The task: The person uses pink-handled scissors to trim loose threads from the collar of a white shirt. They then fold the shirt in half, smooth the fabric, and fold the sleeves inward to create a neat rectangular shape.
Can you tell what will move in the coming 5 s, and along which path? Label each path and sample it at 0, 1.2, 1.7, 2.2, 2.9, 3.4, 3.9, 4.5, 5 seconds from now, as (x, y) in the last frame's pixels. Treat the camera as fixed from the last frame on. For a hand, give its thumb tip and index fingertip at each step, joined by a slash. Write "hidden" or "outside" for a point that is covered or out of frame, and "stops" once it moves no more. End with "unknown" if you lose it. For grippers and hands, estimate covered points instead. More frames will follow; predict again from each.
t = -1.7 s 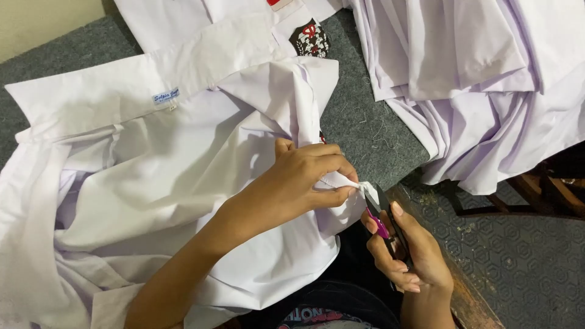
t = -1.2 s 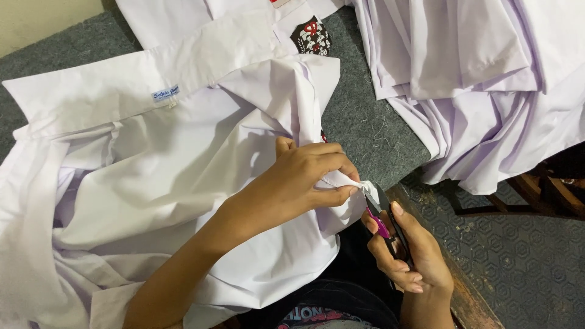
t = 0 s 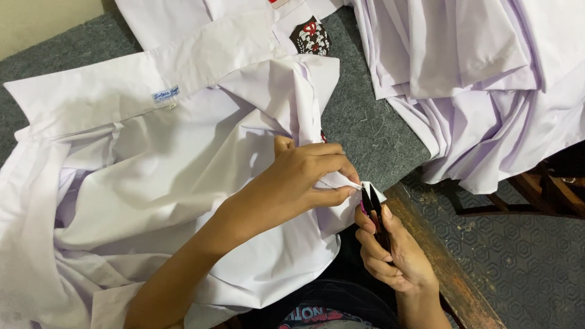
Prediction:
pink and black thread scissors: (376, 218) (401, 183) (387, 195) (388, 196) (411, 174) (388, 197) (386, 196) (406, 174) (395, 164)
left hand: (352, 190)/(349, 190) (355, 192)/(350, 191) (352, 192)/(347, 191) (353, 192)/(347, 193) (353, 193)/(348, 193) (352, 194)/(350, 194) (352, 196)/(348, 194) (350, 196)/(347, 194) (316, 175)/(312, 176)
right hand: (384, 204)/(373, 230) (380, 180)/(376, 186) (376, 201)/(373, 190) (377, 199)/(374, 184) (417, 179)/(394, 179) (373, 203)/(373, 186) (372, 201)/(369, 188) (406, 178)/(400, 173) (393, 171)/(383, 175)

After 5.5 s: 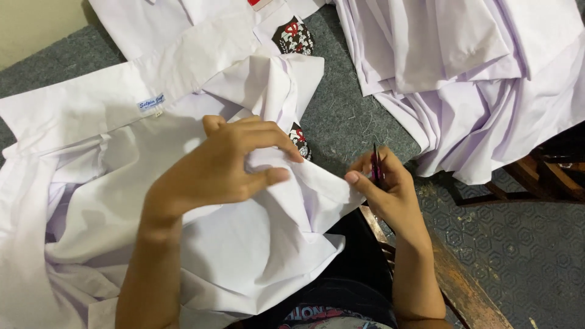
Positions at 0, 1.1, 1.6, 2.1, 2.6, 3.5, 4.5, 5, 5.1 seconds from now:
pink and black thread scissors: (377, 170) (380, 183) (379, 167) (357, 177) (360, 186) (368, 186) (387, 161) (358, 171) (349, 170)
white shirt with blue collar label: (165, 183) (162, 186) (164, 186) (165, 187) (170, 187) (173, 187) stops
left hand: (289, 177)/(295, 169) (275, 157)/(277, 172) (261, 160)/(260, 183) (268, 167)/(273, 182) (331, 179)/(317, 181) (324, 178)/(319, 177) (272, 129)/(270, 133) (266, 130)/(264, 129) (266, 131)/(264, 130)
right hand: (349, 175)/(368, 176) (402, 167)/(367, 187) (396, 160)/(364, 144) (330, 190)/(328, 154) (335, 189)/(336, 186) (338, 187)/(337, 181) (350, 171)/(368, 143) (335, 169)/(339, 162) (337, 170)/(340, 164)

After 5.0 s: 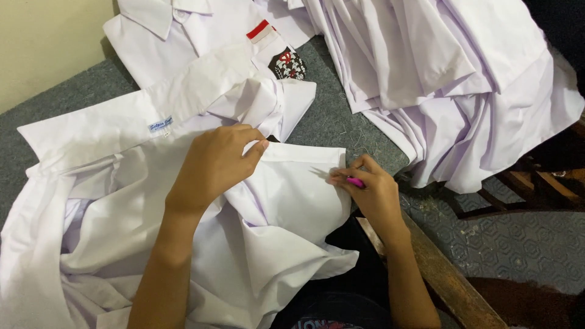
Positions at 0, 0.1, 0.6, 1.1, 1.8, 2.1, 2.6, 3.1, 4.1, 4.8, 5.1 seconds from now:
pink and black thread scissors: (350, 180) (342, 180) (397, 150) (358, 190) (373, 209) (354, 212) (370, 203) (348, 210) (346, 211) (343, 209) (343, 207)
left hand: (263, 144)/(262, 143) (263, 145)/(262, 145) (265, 144)/(268, 148) (302, 175)/(300, 178) (310, 176)/(310, 186) (311, 178)/(312, 185) (311, 176)/(313, 185) (314, 180)/(314, 188) stops
right hand: (329, 179)/(333, 173) (332, 180)/(333, 176) (385, 138)/(383, 145) (315, 179)/(313, 163) (330, 187)/(332, 185) (327, 183)/(327, 184) (332, 198)/(340, 181) (337, 221)/(344, 200) (332, 218)/(341, 202) (325, 217)/(342, 197) (325, 215)/(342, 194)

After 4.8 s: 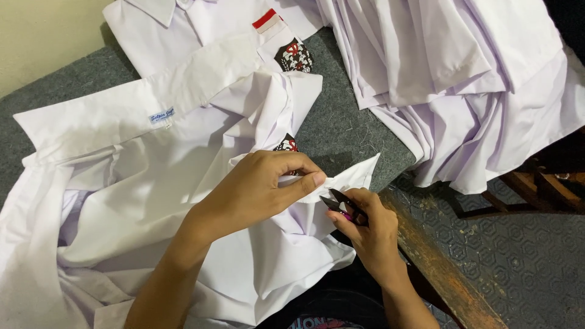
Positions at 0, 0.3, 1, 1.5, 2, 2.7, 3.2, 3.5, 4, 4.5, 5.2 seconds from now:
pink and black thread scissors: (347, 208) (348, 207) (346, 209) (343, 211) (342, 209) (339, 208) (344, 212) (345, 209) (348, 205) (370, 199) (371, 201)
left hand: (323, 178)/(322, 185) (323, 179)/(323, 186) (325, 184)/(325, 190) (325, 182)/(315, 195) (324, 182)/(315, 194) (321, 186)/(319, 192) (326, 185)/(321, 203) (326, 184)/(316, 201) (326, 182)/(323, 196) (326, 182)/(322, 196) (324, 180)/(320, 190)
right hand: (329, 216)/(347, 196) (329, 215)/(347, 194) (327, 221)/(343, 196) (332, 219)/(337, 202) (337, 215)/(335, 199) (335, 214)/(333, 202) (329, 219)/(342, 201) (331, 217)/(344, 199) (336, 209)/(343, 199) (369, 207)/(363, 196) (342, 186)/(343, 185)

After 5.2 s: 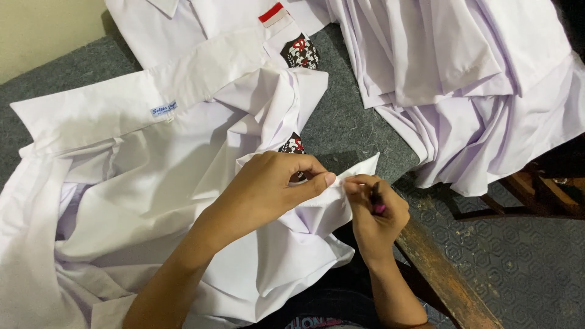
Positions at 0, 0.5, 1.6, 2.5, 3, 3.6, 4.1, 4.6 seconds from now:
pink and black thread scissors: (377, 201) (355, 197) (353, 199) (354, 202) (377, 155) (341, 135) (350, 140) (360, 144)
white shirt with blue collar label: (180, 192) (182, 189) (183, 189) (182, 190) (179, 195) (173, 204) (186, 220) (177, 242)
left hand: (331, 180)/(325, 189) (329, 175)/(323, 191) (334, 180)/(328, 197) (335, 184)/(330, 200) (320, 173)/(318, 182) (321, 173)/(305, 189) (283, 156)/(282, 129) unknown
right hand: (347, 186)/(348, 185) (352, 207)/(352, 182) (345, 204)/(352, 191) (350, 204)/(355, 194) (370, 152)/(375, 147) (337, 150)/(334, 123) (339, 139)/(349, 137) (343, 107)/(340, 99)

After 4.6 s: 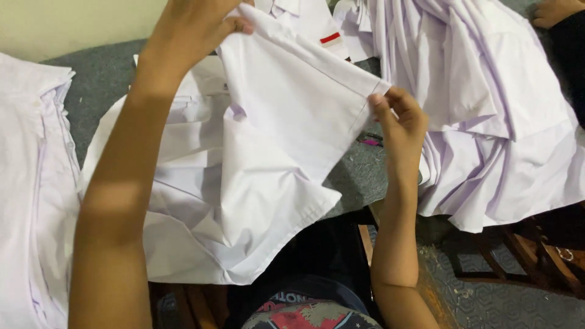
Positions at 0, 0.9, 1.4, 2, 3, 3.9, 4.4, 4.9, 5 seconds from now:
white shirt with blue collar label: (229, 164) (227, 157) (223, 161) (222, 172) (226, 160) (226, 151) (225, 149) (229, 146) (231, 146)
right hand: (372, 97)/(371, 93) (335, 127)/(331, 118) (332, 157)/(332, 147) (351, 153)/(355, 143) (333, 188)/(326, 183) (317, 180)/(304, 188) (315, 188)/(319, 170) (300, 185)/(297, 180) (301, 173)/(301, 164)

